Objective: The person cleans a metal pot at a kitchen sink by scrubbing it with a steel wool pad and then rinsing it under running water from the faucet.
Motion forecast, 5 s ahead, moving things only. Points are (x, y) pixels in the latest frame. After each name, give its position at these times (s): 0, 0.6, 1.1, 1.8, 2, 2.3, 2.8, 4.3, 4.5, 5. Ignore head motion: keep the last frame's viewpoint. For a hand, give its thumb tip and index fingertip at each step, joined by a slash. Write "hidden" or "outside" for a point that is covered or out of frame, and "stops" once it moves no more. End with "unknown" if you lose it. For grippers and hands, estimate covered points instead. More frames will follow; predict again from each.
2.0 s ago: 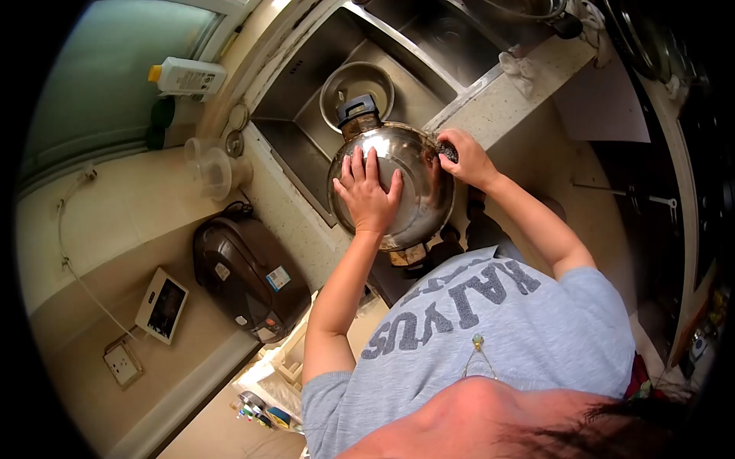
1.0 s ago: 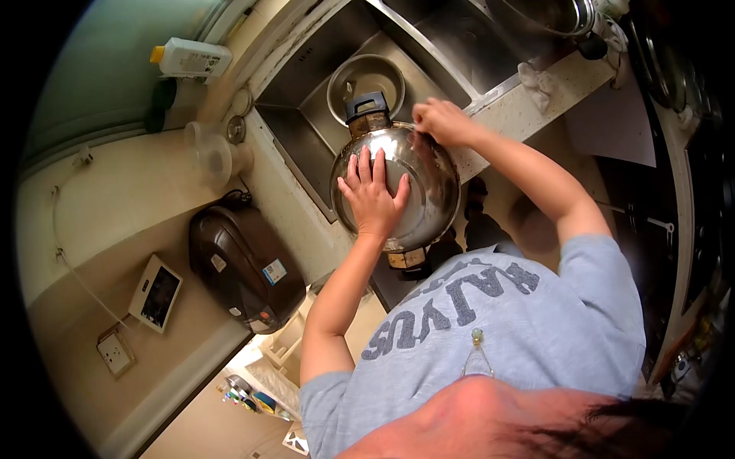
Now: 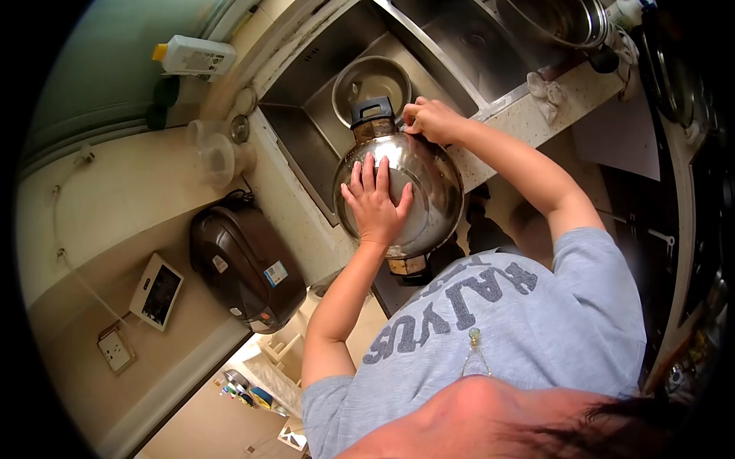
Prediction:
steel pot with black handles: (400, 193) (406, 196) (411, 197) (410, 199) (411, 201) (410, 201) (416, 211) (337, 229) (335, 236) (448, 227)
steel wool pad: (409, 126) (420, 164) (439, 156) hidden hidden hidden (410, 146) (288, 198) (285, 205) (386, 138)
left hand: (407, 187)/(383, 159) (407, 186)/(384, 158) (408, 185)/(384, 157) (407, 183)/(386, 155) (407, 184)/(385, 158) (402, 184)/(385, 158) (414, 194)/(399, 164) (288, 200)/(279, 191) (286, 212)/(277, 197) (400, 134)/(383, 102)
right hand: (413, 130)/(412, 126) (425, 165)/(420, 155) (436, 166)/(431, 160) (428, 168)/(423, 158) (421, 142)/(416, 138) (413, 138)/(409, 137) (403, 150)/(411, 131) (353, 247)/(349, 237) (352, 253)/(355, 241) (458, 244)/(450, 228)

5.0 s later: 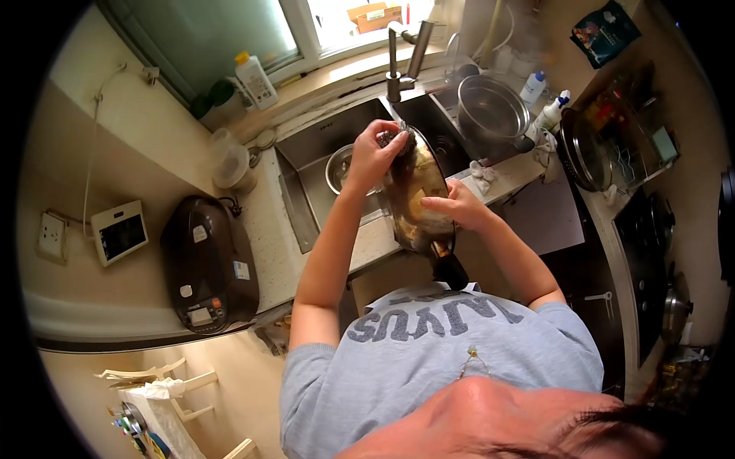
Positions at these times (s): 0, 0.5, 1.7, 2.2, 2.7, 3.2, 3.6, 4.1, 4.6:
steel pot with black handles: (418, 193) (454, 177) (447, 169) (448, 162) (443, 152) (445, 169) (446, 169) (446, 165) (448, 163)
steel wool pad: (393, 140) (457, 127) (452, 117) (439, 112) (475, 169) (444, 133) (453, 141) hidden hidden
left hand: (403, 135)/(396, 125) (464, 135)/(463, 123) (454, 119)/(452, 115) (441, 111)/(436, 107) (472, 170)/(478, 160) (447, 139)/(450, 126) (454, 144)/(458, 132) (464, 157)/(472, 143) (468, 155)/(475, 145)
right hand: (424, 200)/(418, 199) (460, 174)/(460, 184) (455, 181)/(449, 176) (455, 175)/(447, 173) (461, 178)/(456, 176) (448, 181)/(441, 180) (449, 181)/(446, 183) (454, 181)/(451, 180) (460, 181)/(456, 178)

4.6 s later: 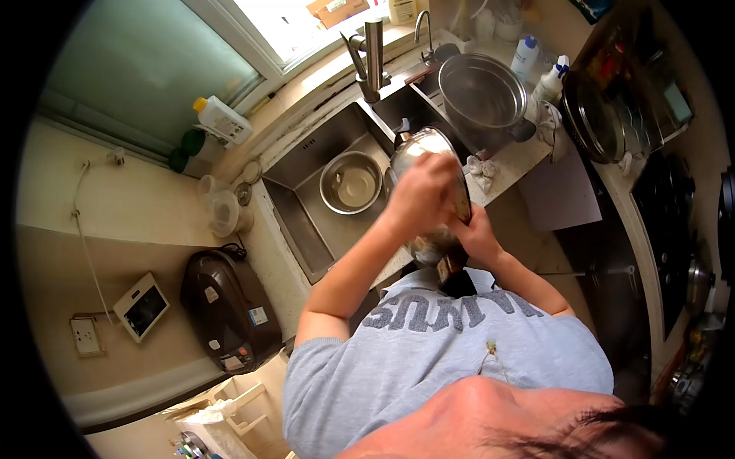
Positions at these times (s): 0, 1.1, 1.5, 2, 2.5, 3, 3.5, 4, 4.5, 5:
steel pot with black handles: (430, 195) (426, 194) (420, 187) (428, 188) (428, 202) (414, 194) (415, 197) (418, 197) (420, 198) (427, 193)
steel wool pad: hidden (416, 122) (424, 143) (436, 180) (415, 147) (399, 123) (402, 124) (401, 120) (390, 154) (388, 169)
left hand: (449, 188)/(456, 174) (417, 124)/(415, 129) (454, 200)/(460, 176) (433, 185)/(440, 169) (431, 157)/(433, 144) (401, 128)/(398, 127) (404, 131)/(396, 124) (403, 127)/(402, 125) (391, 160)/(390, 151) (395, 179)/(389, 158)
right hand: (445, 217)/(441, 211) (445, 220)/(440, 219) (447, 216)/(444, 216) (448, 208)/(444, 207) (439, 211)/(434, 213) (430, 215)/(425, 214) (433, 213)/(429, 214) (439, 215)/(435, 216) (436, 215)/(431, 213) (444, 210)/(438, 207)

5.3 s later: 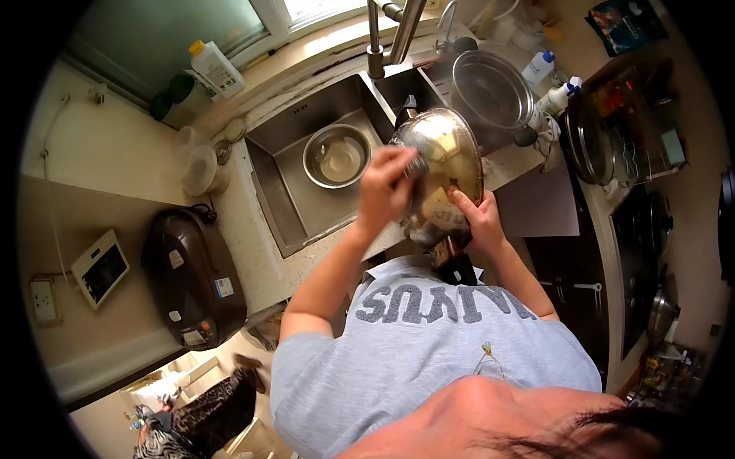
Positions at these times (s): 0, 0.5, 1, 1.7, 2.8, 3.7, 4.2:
steel pot with black handles: (440, 177) (437, 177) (429, 174) (426, 163) (413, 185) (418, 169) (426, 171)
steel wool pad: (415, 166) (401, 137) (478, 169) (469, 198) (420, 155) (438, 213) (450, 183)
left hand: (410, 172)/(416, 151) (405, 142)/(406, 127) (458, 181)/(477, 163) (455, 207)/(473, 190) (423, 159)/(428, 142) (435, 213)/(449, 197) (448, 183)/(461, 170)
right hand: (455, 194)/(447, 190) (456, 197)/(448, 191) (449, 197)/(444, 192) (461, 200)/(438, 213) (407, 227)/(409, 230) (409, 227)/(408, 229) (410, 230)/(410, 239)

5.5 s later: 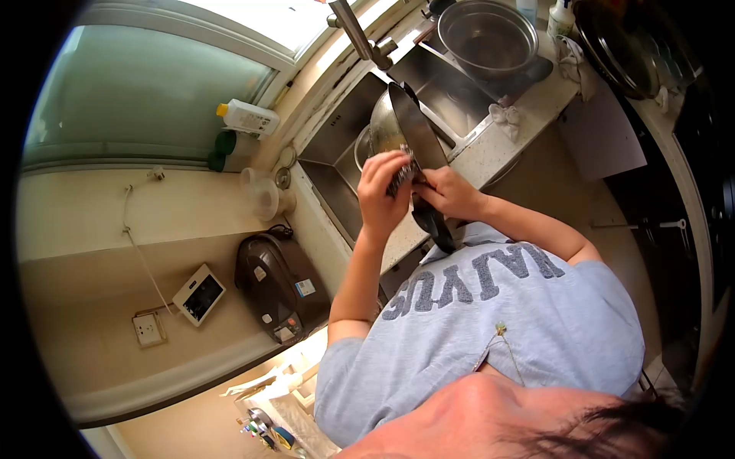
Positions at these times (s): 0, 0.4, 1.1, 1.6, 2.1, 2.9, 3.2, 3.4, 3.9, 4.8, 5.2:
steel pot with black handles: (404, 145) (408, 160) (425, 150) (424, 147) (427, 141) (424, 139) (419, 136) (415, 138) (413, 137) (404, 144) (405, 148)
steel wool pad: (401, 176) (374, 143) (410, 119) (394, 111) (403, 95) (420, 122) (417, 125) (404, 105) (395, 92) (369, 105) (390, 144)
left hand: (408, 178)/(407, 163) (383, 143)/(378, 128) (416, 121)/(419, 105) (399, 111)/(397, 99) (407, 93)/(404, 84) (422, 126)/(434, 108) (422, 127)/(435, 114) (410, 108)/(419, 95) (400, 99)/(404, 87) (372, 106)/(378, 95) (388, 146)/(400, 129)
right hand: (417, 188)/(420, 188) (414, 189)/(426, 192) (432, 157)/(427, 168) (447, 207)/(424, 169) (434, 214)/(448, 138) (437, 189)/(449, 179) (435, 190)/(445, 178) (431, 194)/(442, 182) (427, 191)/(434, 176) (418, 206)/(424, 197) (428, 202)/(434, 198)

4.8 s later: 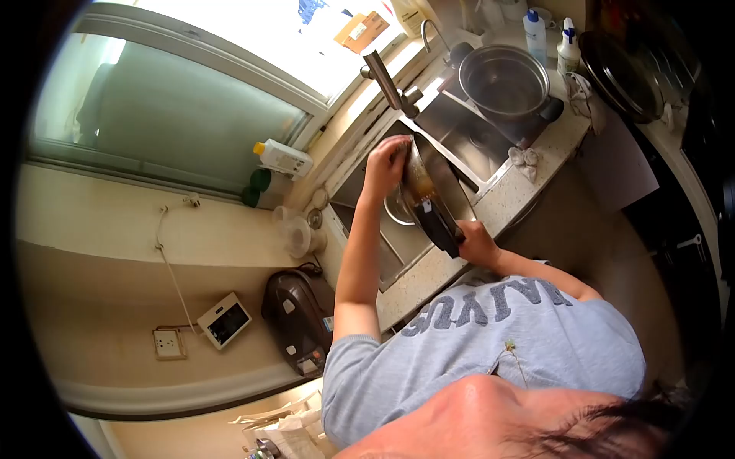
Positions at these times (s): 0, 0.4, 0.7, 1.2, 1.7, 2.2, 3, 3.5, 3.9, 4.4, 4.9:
steel pot with black handles: (432, 188) (432, 191) (435, 194) (437, 188) (446, 182) (414, 215) (419, 230) (443, 253) (448, 257) (450, 244) (447, 239)
steel wool pad: (400, 151) (419, 187) (411, 175) (410, 190) (425, 206) (394, 238) (431, 292) (422, 325) (421, 326) (424, 319) (434, 234)
left hand: (402, 153)/(408, 143) (418, 189)/(428, 174) (412, 179)/(419, 166) (410, 191)/(408, 177) (431, 205)/(427, 191) (394, 230)/(392, 220) (416, 278)/(428, 265) (414, 312)/(424, 306) (414, 314)/(423, 312) (423, 315)/(421, 306) (438, 232)/(427, 228)
right hand: (445, 245)/(450, 237) (453, 241)/(459, 237) (453, 251)/(455, 244) (458, 240)/(465, 234) (462, 227)/(468, 222) (435, 238)/(438, 238) (446, 212)/(441, 211) (467, 234)/(458, 235) (470, 244)/(465, 251) (476, 235)/(484, 231) (489, 238)/(465, 224)

